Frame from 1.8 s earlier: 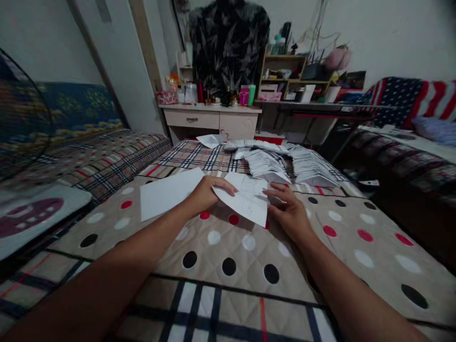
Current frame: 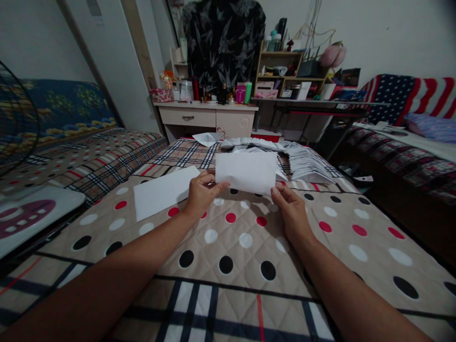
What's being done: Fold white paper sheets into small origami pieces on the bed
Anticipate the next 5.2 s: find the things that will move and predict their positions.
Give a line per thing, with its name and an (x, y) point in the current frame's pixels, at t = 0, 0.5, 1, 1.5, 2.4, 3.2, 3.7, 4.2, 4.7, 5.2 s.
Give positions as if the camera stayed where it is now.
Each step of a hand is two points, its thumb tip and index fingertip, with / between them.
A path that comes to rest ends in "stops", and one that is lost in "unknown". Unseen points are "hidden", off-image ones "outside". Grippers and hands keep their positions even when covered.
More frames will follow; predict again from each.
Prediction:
white paper sheet: (246, 173) (244, 184) (246, 189) (247, 193) (248, 198) stops
left hand: (230, 183)/(224, 186) (239, 195)/(234, 188) (234, 189)/(230, 193) (229, 183)/(225, 191) (232, 187)/(224, 194) (228, 183)/(225, 183) (229, 183)/(223, 184) stops
right hand: (271, 188)/(269, 186) (265, 194)/(269, 201) (265, 194)/(272, 202) (268, 192)/(276, 197) (271, 192)/(274, 195) (270, 192)/(277, 196) stops

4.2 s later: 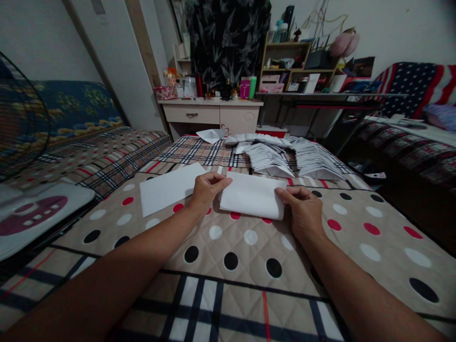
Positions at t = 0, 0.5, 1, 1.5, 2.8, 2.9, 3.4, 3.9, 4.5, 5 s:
white paper sheet: (253, 196) (253, 196) (253, 196) (253, 198) (256, 208) (258, 210) (255, 208) (259, 210) (248, 209) (245, 208)
left hand: (233, 179)/(227, 181) (233, 180)/(228, 181) (234, 180)/(228, 183) (234, 182)/(227, 184) (251, 197)/(240, 197) (256, 202)/(243, 194) (245, 226)/(241, 197) unknown
right hand: (276, 189)/(285, 192) (277, 188)/(287, 192) (279, 187)/(286, 193) (276, 188)/(285, 192) (274, 201)/(275, 201) (274, 201)/(276, 201) (269, 192)/(269, 185) (215, 195)/(233, 181) (259, 216)/(261, 197) (261, 214)/(259, 200)

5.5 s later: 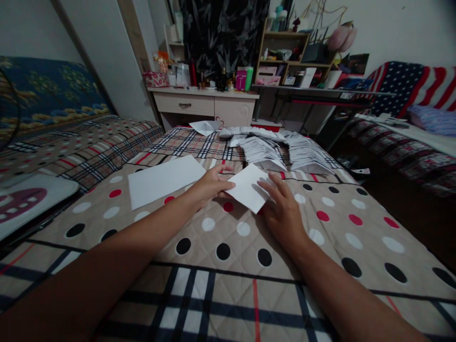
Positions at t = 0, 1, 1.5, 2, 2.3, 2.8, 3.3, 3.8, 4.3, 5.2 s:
white paper sheet: (249, 187) (257, 195) (247, 194) (248, 187) (247, 185) (249, 181) (250, 184) (248, 187) (252, 189) (251, 189)
left hand: (236, 183)/(234, 171) (245, 197)/(255, 192) (223, 197)/(244, 198) (238, 189)/(236, 192) (239, 186)/(233, 187) (240, 180)/(235, 180) (243, 185)/(238, 188) (240, 179)/(235, 182) (242, 184)/(236, 186) (239, 177)/(236, 179)
right hand: (267, 203)/(257, 185) (266, 197)/(265, 193) (265, 204)/(255, 200) (263, 193)/(264, 201) (261, 190)/(263, 196) (261, 184)/(264, 191) (263, 182)/(266, 185) (262, 183)/(269, 188) (266, 182)/(274, 189) (266, 182)/(274, 189)

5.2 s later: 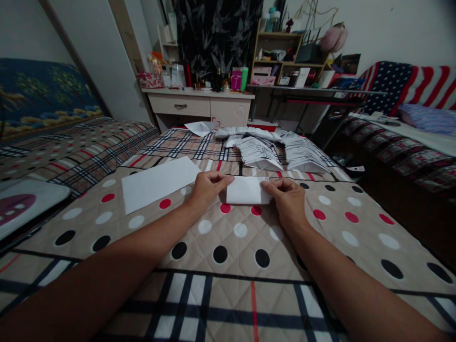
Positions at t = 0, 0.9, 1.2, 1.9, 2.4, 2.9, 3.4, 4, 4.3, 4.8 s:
white paper sheet: (247, 190) (248, 190) (248, 191) (244, 199) (244, 200) (246, 200) (249, 200) (243, 200) stops
left hand: (235, 178)/(232, 180) (236, 181)/(230, 183) (235, 179)/(229, 183) (231, 188)/(230, 182) (238, 194)/(241, 197) (237, 211)/(243, 196) (238, 201)/(245, 186) (238, 208)/(239, 189) (239, 195)/(233, 190) (239, 183)/(237, 187)
right hand: (262, 182)/(270, 189) (261, 183)/(272, 188) (263, 182)/(273, 188) (256, 191)/(267, 190) (259, 194)/(262, 194) (260, 187)/(263, 183) (201, 189)/(223, 168) (253, 205)/(256, 187) (255, 203)/(259, 183) (258, 195)/(269, 209)

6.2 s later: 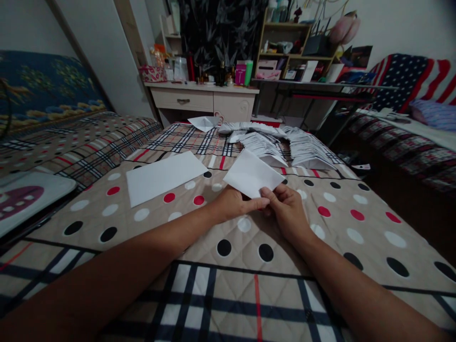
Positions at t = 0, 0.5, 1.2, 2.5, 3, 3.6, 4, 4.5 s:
white paper sheet: (252, 175) (259, 178) (245, 195) (241, 186) (245, 191) (257, 180) (252, 187) (253, 188)
left hand: (267, 201)/(263, 196) (248, 174)/(239, 195) (246, 183)/(243, 178) (236, 173)/(238, 169) (244, 187)/(244, 181) (235, 185)/(245, 190) (246, 203)/(250, 205) (242, 200)/(250, 206)
right hand: (261, 188)/(262, 196) (266, 188)/(266, 193) (255, 199)/(259, 204) (258, 197)/(261, 195) (263, 193)/(262, 204) (279, 183)/(273, 175) (266, 193)/(265, 189) (263, 197)/(262, 197)

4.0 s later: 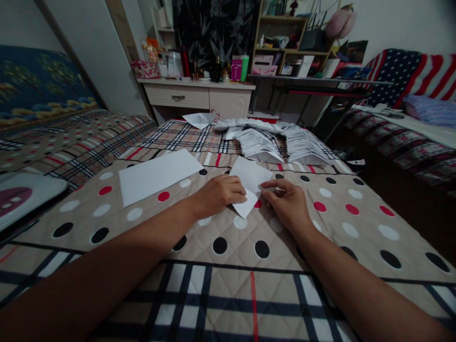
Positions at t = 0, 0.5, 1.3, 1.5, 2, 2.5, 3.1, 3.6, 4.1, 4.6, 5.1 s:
left hand: (242, 200)/(247, 202) (239, 197)/(246, 203) (242, 202)/(239, 203) (238, 194)/(232, 196) (239, 201)/(236, 201) (239, 191)/(229, 196) (238, 190)/(228, 193) (238, 190)/(230, 192) (233, 187)/(226, 184) (248, 201)/(242, 195) (223, 182)/(232, 189)
right hand: (263, 190)/(262, 186) (259, 194)/(259, 194) (260, 195)/(261, 196) (259, 195)/(260, 196) (259, 195)/(261, 197) (259, 195)/(261, 197) (259, 195)/(260, 196) (257, 189)/(260, 195) (254, 195)/(260, 197) (257, 193)/(261, 196) (274, 199)/(262, 187)

